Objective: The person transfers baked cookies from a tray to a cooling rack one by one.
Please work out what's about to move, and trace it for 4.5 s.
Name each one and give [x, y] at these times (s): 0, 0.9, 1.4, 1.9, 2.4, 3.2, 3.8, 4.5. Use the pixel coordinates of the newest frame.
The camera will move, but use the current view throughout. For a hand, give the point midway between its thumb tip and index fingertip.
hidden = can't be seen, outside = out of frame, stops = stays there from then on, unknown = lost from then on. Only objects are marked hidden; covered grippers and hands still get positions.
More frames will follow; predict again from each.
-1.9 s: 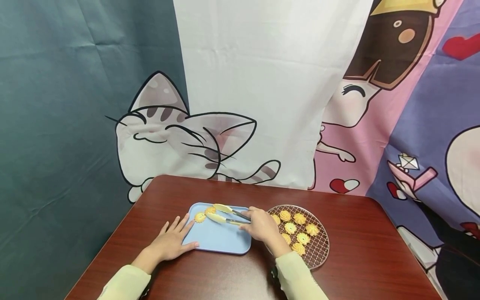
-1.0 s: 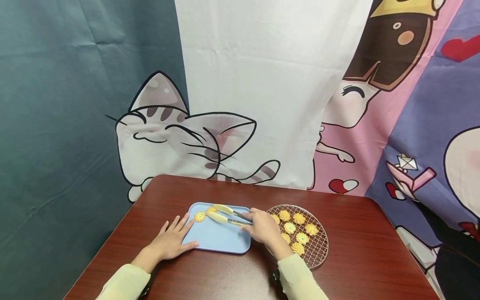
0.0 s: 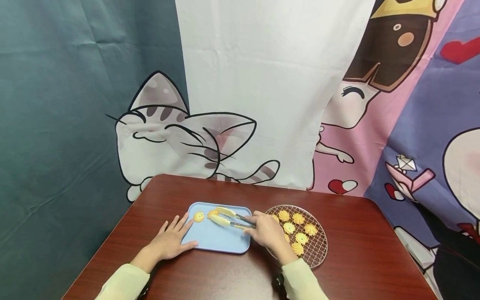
metal tongs with pale yellow tips: [237, 221] [250, 225] [263, 231] [285, 243] [305, 253] [339, 264] [349, 269] [350, 271]
golden swirl cookie: [213, 214] [223, 214] [235, 218] [254, 224] [271, 231] [304, 238] [315, 243] [317, 249]
right hand: [243, 226] [257, 232] [274, 241] [295, 253] [315, 267] [350, 280] [364, 286] [366, 289]

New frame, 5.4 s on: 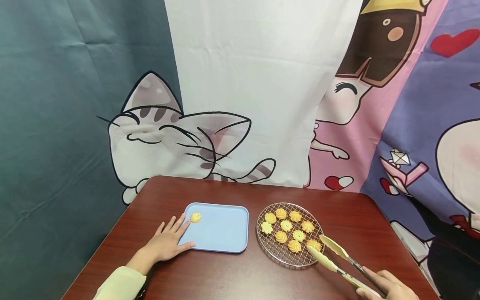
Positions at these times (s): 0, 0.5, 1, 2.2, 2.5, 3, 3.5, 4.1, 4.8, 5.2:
metal tongs with pale yellow tips: [346, 266] [320, 249] [287, 236] [244, 225] [234, 223] [226, 221] [223, 218] [220, 217] [224, 217] [231, 216]
pale yellow speckled swirl cookie: [196, 217] [196, 217] [196, 217] [196, 217] [196, 217] [196, 217] [196, 217] [196, 217] [200, 215] [206, 214]
right hand: [360, 281] [329, 260] [297, 243] [251, 229] [242, 226] [232, 223] [228, 221] [225, 220] [230, 220] [237, 219]

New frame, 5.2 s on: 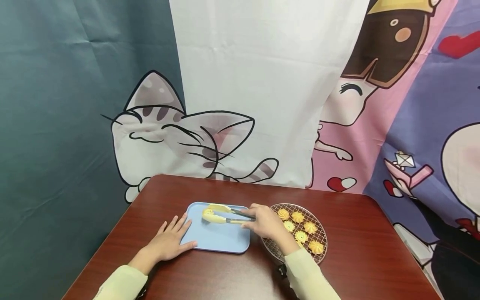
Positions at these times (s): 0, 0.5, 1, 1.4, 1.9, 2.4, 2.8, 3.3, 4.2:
metal tongs with pale yellow tips: [233, 217] [246, 218] [263, 221] [274, 228] [288, 234] [297, 242] [306, 250] [313, 259] [315, 263]
pale yellow speckled swirl cookie: [209, 213] [219, 211] [235, 211] [244, 216] [257, 220] [267, 228] [274, 235] [278, 242] [282, 248]
right hand: [240, 219] [254, 222] [272, 227] [283, 233] [299, 243] [312, 254] [318, 261] [324, 270] [327, 276]

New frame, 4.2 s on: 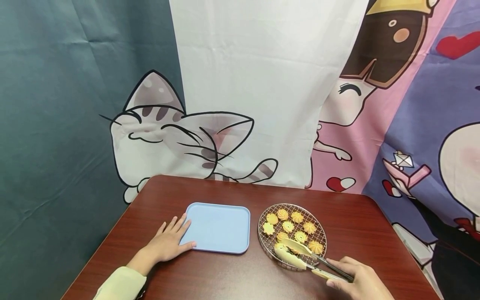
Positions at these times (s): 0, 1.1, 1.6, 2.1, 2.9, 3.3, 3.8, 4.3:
metal tongs with pale yellow tips: [314, 263] [313, 267] [315, 265] [325, 254] [340, 245] [344, 242] [352, 240] [359, 235]
right hand: [326, 276] [326, 279] [329, 276] [341, 267] [351, 257] [358, 253] [364, 249] [369, 244]

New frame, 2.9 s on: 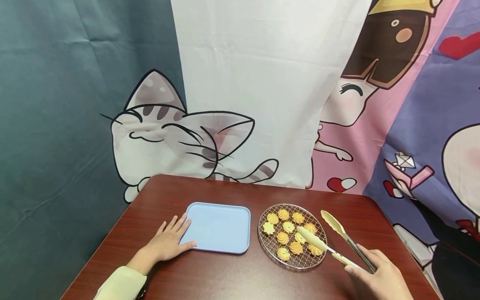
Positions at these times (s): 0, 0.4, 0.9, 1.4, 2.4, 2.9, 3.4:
metal tongs with pale yellow tips: [341, 246] [345, 242] [353, 240] [360, 236] stops
right hand: [352, 258] [358, 254] [365, 250] [370, 245] [368, 245] [366, 245] [364, 252]

